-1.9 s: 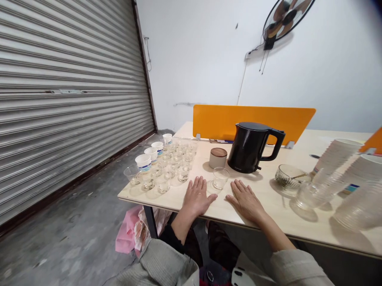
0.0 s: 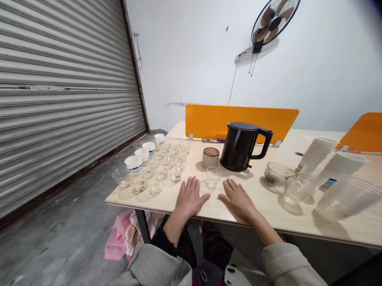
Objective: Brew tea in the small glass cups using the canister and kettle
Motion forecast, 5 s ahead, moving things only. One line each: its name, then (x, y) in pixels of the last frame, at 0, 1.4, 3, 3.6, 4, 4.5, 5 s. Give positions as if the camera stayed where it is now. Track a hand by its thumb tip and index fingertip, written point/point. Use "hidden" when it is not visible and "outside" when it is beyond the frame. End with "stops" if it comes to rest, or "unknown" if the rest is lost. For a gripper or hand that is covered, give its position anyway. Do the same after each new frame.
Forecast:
long gold teaspoon: (288, 176) hidden (289, 161) (216, 176) (217, 175) (216, 172) (261, 156)

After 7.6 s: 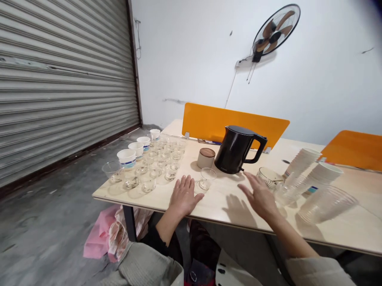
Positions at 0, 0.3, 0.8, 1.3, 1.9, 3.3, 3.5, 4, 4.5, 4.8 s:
right hand: (241, 183)/(243, 173) (213, 189)/(218, 178) (209, 190)/(215, 178) (210, 191)/(216, 179) (210, 190)/(215, 179) (218, 191)/(217, 181) stops

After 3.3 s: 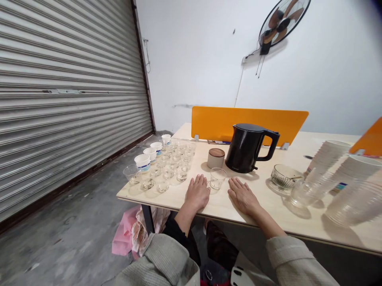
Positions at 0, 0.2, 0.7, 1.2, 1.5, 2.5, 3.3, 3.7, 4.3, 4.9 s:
small clear cup: (217, 179) (217, 179) (217, 179) (217, 179) (217, 179) (217, 179) (215, 176) (177, 184) (177, 185) (176, 188)
left hand: (209, 187)/(206, 178) (209, 187)/(205, 178) (208, 187)/(206, 178) (208, 188)/(205, 178) (208, 187)/(205, 178) (208, 188)/(206, 178) (221, 216)/(218, 199) (219, 210)/(219, 195) (217, 211)/(220, 198) (219, 218)/(220, 204)
right hand: (230, 190)/(229, 181) (231, 190)/(229, 181) (231, 191)/(229, 181) (232, 191)/(229, 181) (231, 190)/(229, 181) (231, 190)/(229, 181) (210, 178)/(216, 171) (179, 186)/(184, 179) (176, 190)/(181, 181) (325, 189)/(327, 183)

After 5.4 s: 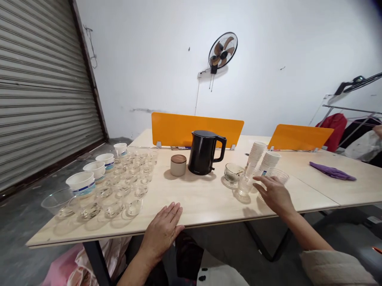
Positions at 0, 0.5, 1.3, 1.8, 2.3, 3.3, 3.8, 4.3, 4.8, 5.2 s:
small clear cup: (245, 184) (245, 182) (245, 180) (248, 179) (207, 174) (178, 181) stops
beige ceramic tea canister: (178, 167) (178, 167) (178, 167) (178, 167) (178, 167) (178, 167) (176, 165) (180, 159) (194, 190) (183, 201)
round wooden canister lid: (178, 159) (178, 159) (178, 159) (178, 159) (178, 159) (178, 159) (178, 157) (183, 151) (202, 180) (185, 195)
left hand: (182, 224)/(183, 209) (182, 224)/(183, 209) (182, 225)/(183, 209) (182, 225)/(183, 209) (184, 225)/(183, 207) (185, 225)/(183, 206) (185, 226)/(183, 206) (186, 226)/(182, 205) (182, 218)/(178, 200) (187, 216)/(173, 191)
right hand: (255, 182)/(254, 179) (248, 182)/(248, 186) (251, 179)/(249, 182) (256, 175)/(254, 178) (213, 176)/(211, 179) (189, 167)/(189, 162) (174, 159)/(179, 151) (177, 154)/(183, 145) (194, 184)/(199, 170) (180, 201)/(184, 179)

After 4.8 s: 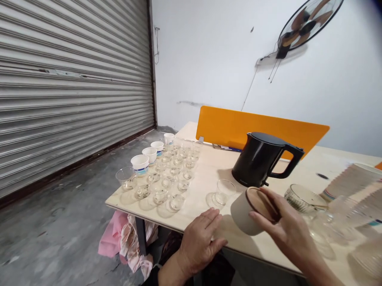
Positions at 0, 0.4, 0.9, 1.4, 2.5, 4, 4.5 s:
long gold teaspoon: hidden hidden hidden hidden (321, 209) (249, 213) (244, 214)
beige ceramic tea canister: (249, 213) (228, 219) (222, 222) (221, 223) (223, 223) (227, 222) (227, 221)
round wooden canister lid: (262, 204) (232, 213) (227, 214) (254, 210) (263, 222) stops
left hand: (227, 241)/(223, 216) (233, 240)/(218, 201) (232, 229)/(221, 198) (230, 239)/(218, 203) (230, 238)/(215, 201) (235, 243)/(217, 201) (235, 244)/(217, 201)
right hand: (251, 208)/(258, 189) (227, 220)/(235, 194) (220, 221)/(230, 194) (252, 214)/(257, 191) (324, 207)/(330, 208) (274, 224)/(258, 217) (264, 206)/(257, 213)

